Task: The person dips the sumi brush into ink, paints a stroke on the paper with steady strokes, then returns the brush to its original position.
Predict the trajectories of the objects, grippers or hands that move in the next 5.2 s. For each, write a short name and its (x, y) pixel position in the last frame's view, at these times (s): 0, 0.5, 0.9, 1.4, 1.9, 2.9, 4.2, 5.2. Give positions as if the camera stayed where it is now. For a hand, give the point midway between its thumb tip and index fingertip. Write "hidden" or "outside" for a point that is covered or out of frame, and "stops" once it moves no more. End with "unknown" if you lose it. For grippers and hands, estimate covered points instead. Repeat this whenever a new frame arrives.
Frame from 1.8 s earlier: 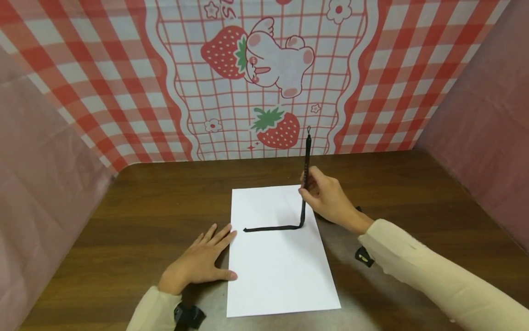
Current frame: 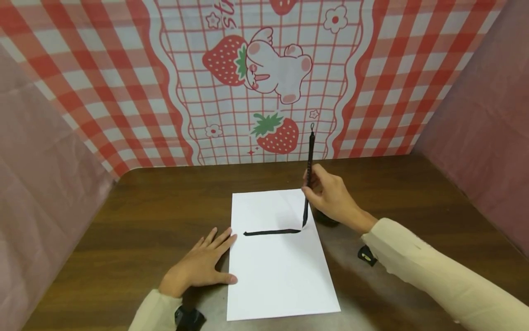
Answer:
black sumi brush: (309, 179) (311, 177) (317, 174) (324, 167) (333, 159) (352, 184) (360, 231) (358, 232)
right hand: (309, 184) (312, 181) (316, 178) (324, 171) (333, 164) (349, 179) (359, 228) (356, 233)

